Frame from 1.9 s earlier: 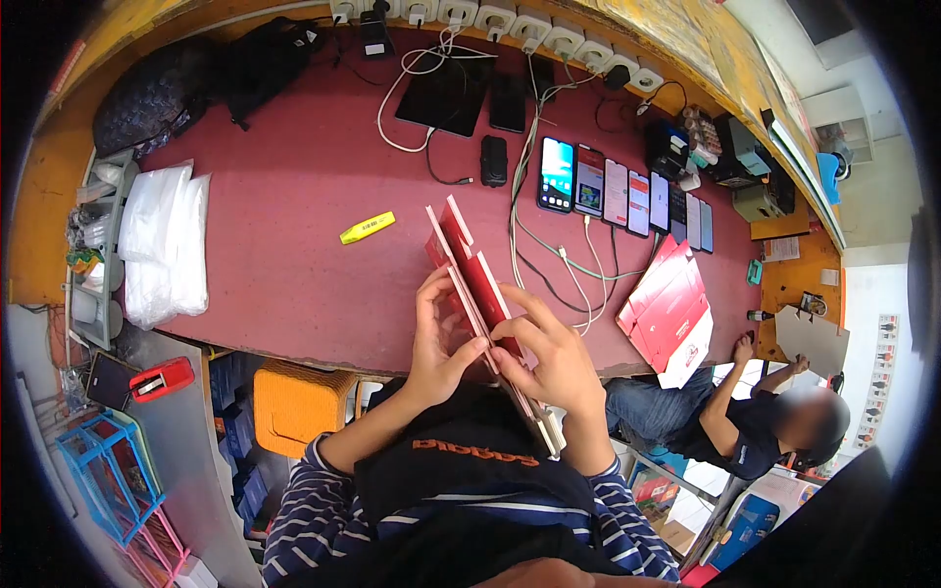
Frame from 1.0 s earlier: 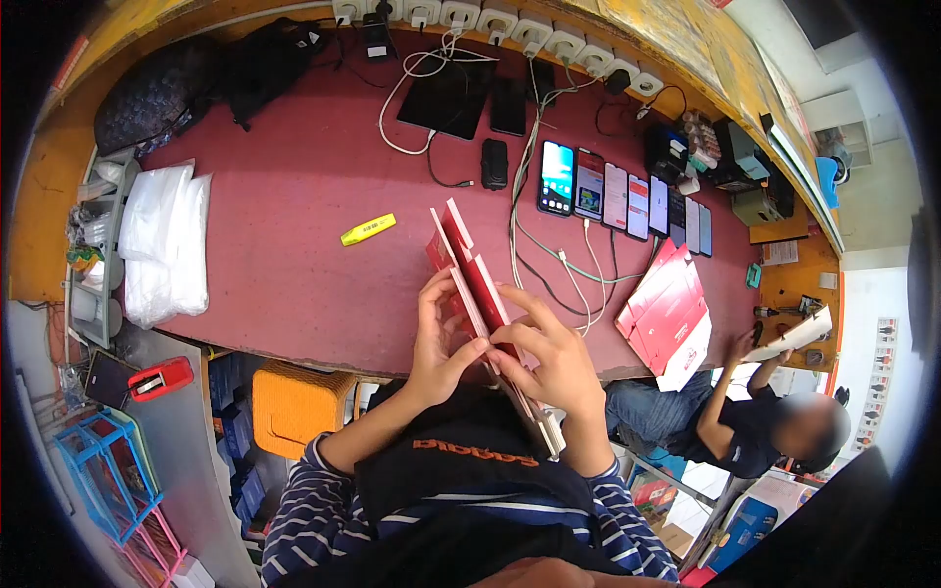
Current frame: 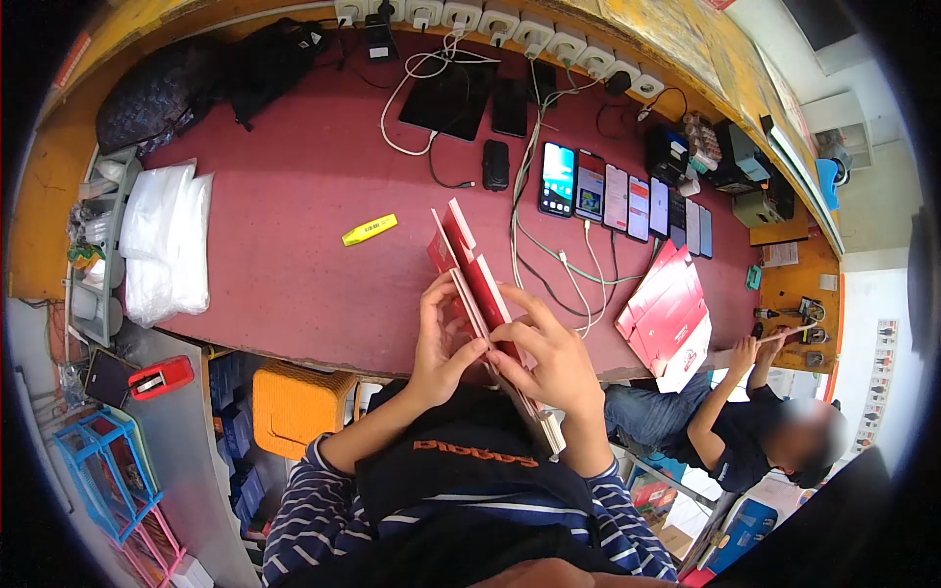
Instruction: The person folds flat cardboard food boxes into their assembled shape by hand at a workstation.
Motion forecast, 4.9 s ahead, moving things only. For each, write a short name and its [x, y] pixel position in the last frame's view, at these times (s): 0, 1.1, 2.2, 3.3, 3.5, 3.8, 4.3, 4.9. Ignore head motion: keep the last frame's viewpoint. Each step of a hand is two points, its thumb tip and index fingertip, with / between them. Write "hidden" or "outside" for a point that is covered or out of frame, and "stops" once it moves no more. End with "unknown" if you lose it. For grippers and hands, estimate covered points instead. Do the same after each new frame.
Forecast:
bundle of red and white flat cardboard food boxes: [487, 318] [510, 317] [747, 447] [396, 284] [434, 282] [417, 291] [401, 283] [353, 277]
pile of flat red and white box blanks: [666, 315] [666, 315] [666, 315] [669, 320] [671, 320] [670, 332] stops
left hand: [484, 342]/[454, 281] [495, 353]/[476, 313] [722, 295]/[726, 275] [321, 308]/[296, 279] [374, 299]/[348, 269] [356, 305]/[321, 275] [428, 291]/[429, 266] [271, 273]/[268, 242]
right hand: [497, 355]/[503, 341] [537, 330]/[544, 300] [754, 507]/[757, 496] [684, 247]/[688, 257] [682, 251]/[684, 259] [677, 262]/[679, 268] [507, 326]/[501, 243] [431, 286]/[437, 261]

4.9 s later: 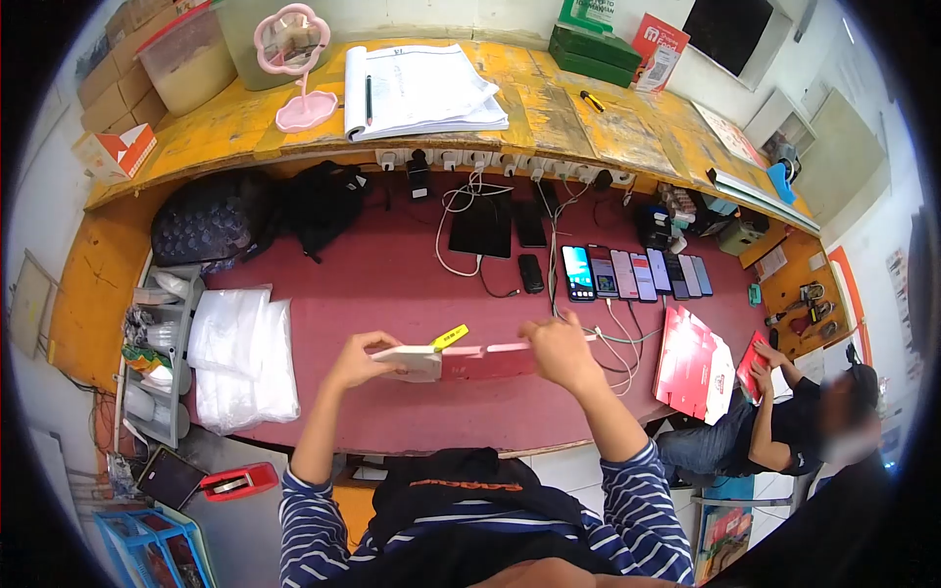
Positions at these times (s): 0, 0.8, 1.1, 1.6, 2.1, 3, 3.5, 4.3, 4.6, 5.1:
bundle of red and white flat cardboard food boxes: [473, 359] [480, 360] [480, 354] [452, 358] [444, 350] [408, 373] [430, 325] [417, 353] [422, 379] [422, 375]
left hand: [402, 366]/[395, 344] [424, 364]/[378, 345] [423, 360]/[388, 343] [399, 352]/[375, 334] [372, 333]/[359, 302] [352, 366]/[360, 361] [403, 274]/[415, 275] [380, 382]/[386, 372] [401, 430]/[393, 417] [412, 398]/[408, 387]
right hand: [529, 354]/[531, 335] [511, 362]/[514, 331] [516, 353]/[529, 330] [486, 365]/[501, 350] [485, 370]/[485, 365] [434, 398]/[437, 393] [460, 314]/[478, 305] [444, 399]/[446, 395] [421, 437]/[437, 431] [439, 395]/[450, 381]

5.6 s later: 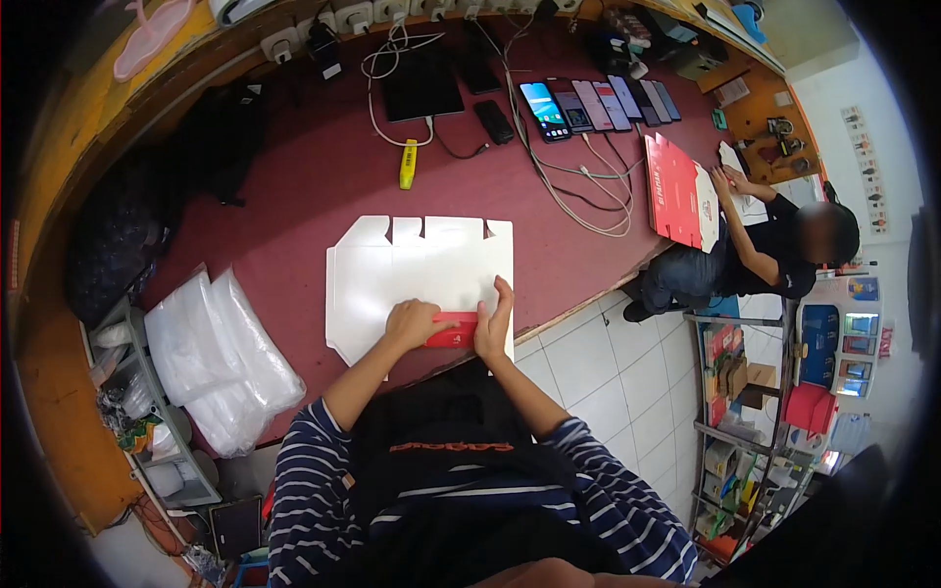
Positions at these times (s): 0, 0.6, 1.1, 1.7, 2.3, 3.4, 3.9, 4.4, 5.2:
bundle of red and white flat cardboard food boxes: [421, 287] [401, 285] [391, 290] [388, 297] [389, 280] [391, 285] [398, 285] [385, 252] [327, 231]
left hand: [456, 326]/[427, 321] [437, 325]/[414, 325] [400, 296]/[385, 279] [378, 381]/[362, 355] [364, 316]/[347, 307] [456, 345]/[449, 318] [461, 333]/[455, 319] [293, 294]/[298, 251] [244, 287]/[187, 264]
right hand: [479, 305]/[495, 285] [474, 299]/[482, 291] [464, 294]/[474, 260] [436, 346]/[440, 336] [410, 323]/[425, 308] [469, 255]/[464, 255] [530, 276]/[524, 270] [489, 237]/[493, 185] [371, 252]/[367, 241]

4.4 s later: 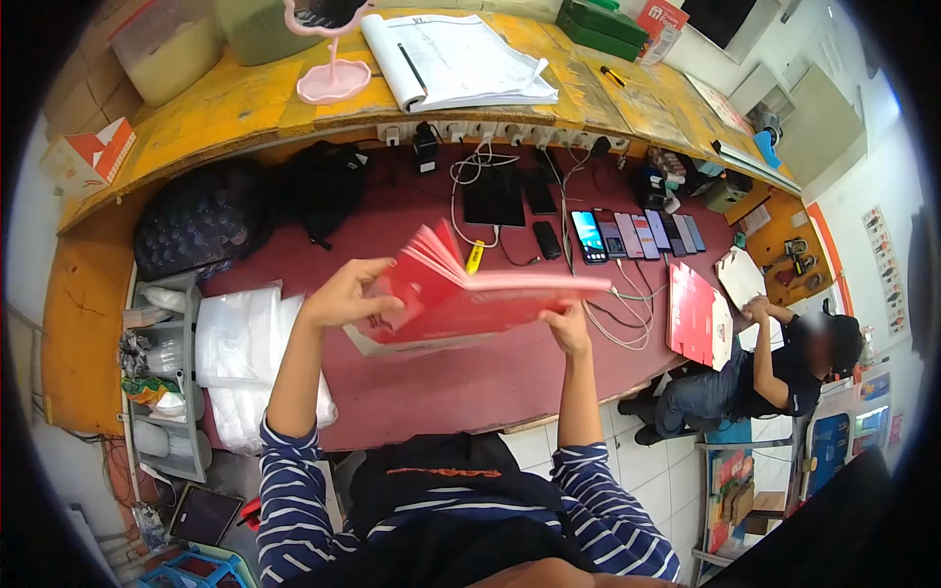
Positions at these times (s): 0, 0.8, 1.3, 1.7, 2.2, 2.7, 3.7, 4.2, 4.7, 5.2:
bundle of red and white flat cardboard food boxes: [463, 301] [431, 273] [448, 353] [445, 350] [444, 349] [438, 353] stops
left hand: [397, 305]/[409, 278] [367, 285]/[340, 249] [388, 390]/[380, 386] [395, 389]/[379, 382] [413, 369]/[403, 353] [420, 383]/[394, 379] [414, 382]/[394, 383] [408, 380]/[386, 378] [407, 388]/[389, 383] [355, 410]/[358, 393]
right hand: [534, 312]/[543, 277] [456, 296]/[457, 287] [410, 401]/[423, 388] [406, 365]/[411, 353] [415, 355]/[414, 339] [441, 405]/[458, 382] [456, 383]/[473, 356] [468, 390]/[477, 385] [482, 364]/[482, 346] [401, 427]/[405, 378]

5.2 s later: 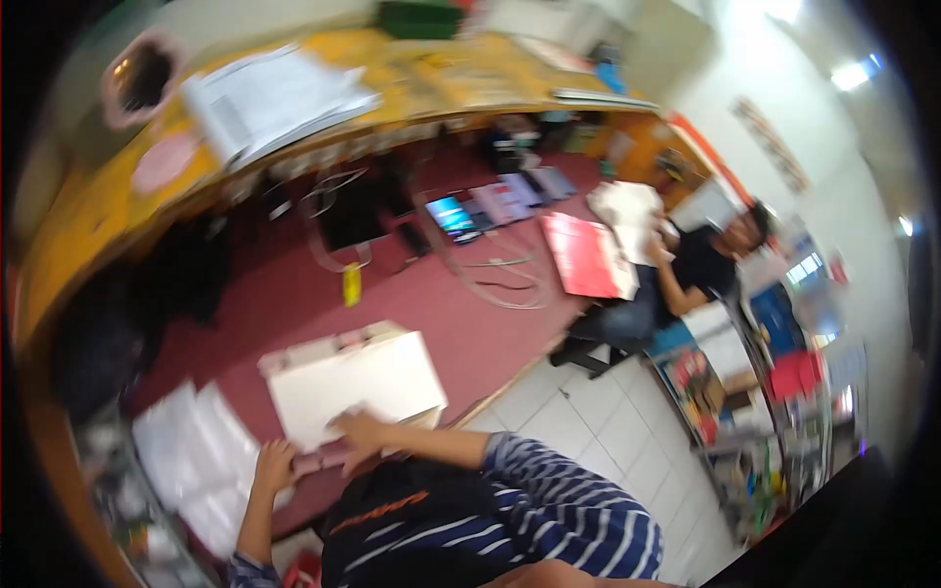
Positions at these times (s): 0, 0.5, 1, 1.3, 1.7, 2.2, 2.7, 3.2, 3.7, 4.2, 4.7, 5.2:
bundle of red and white flat cardboard food boxes: [353, 390] [338, 383] [342, 383] [333, 396] [318, 366] [336, 379] [329, 367] [332, 372] [336, 391] [354, 423] [351, 396] [344, 405]
left hand: [306, 471]/[301, 453] [266, 426]/[241, 388] [315, 394]/[288, 382] [296, 406]/[276, 392] [289, 427]/[280, 423] [338, 449]/[315, 449] [325, 409]/[313, 404] [351, 407]/[339, 398] [352, 418]/[343, 434] [339, 424]/[322, 447] [292, 413]/[297, 412] [318, 457]/[307, 442]
right hand: [352, 468]/[334, 422] [336, 400]/[327, 391] [417, 329]/[390, 276] [400, 367]/[403, 344] [393, 386]/[396, 383] [373, 442]/[395, 418] [328, 396]/[322, 380] [356, 386]/[346, 369] [386, 389]/[366, 388] [409, 427]/[396, 413] [413, 406]/[413, 399] [401, 416]/[407, 416]

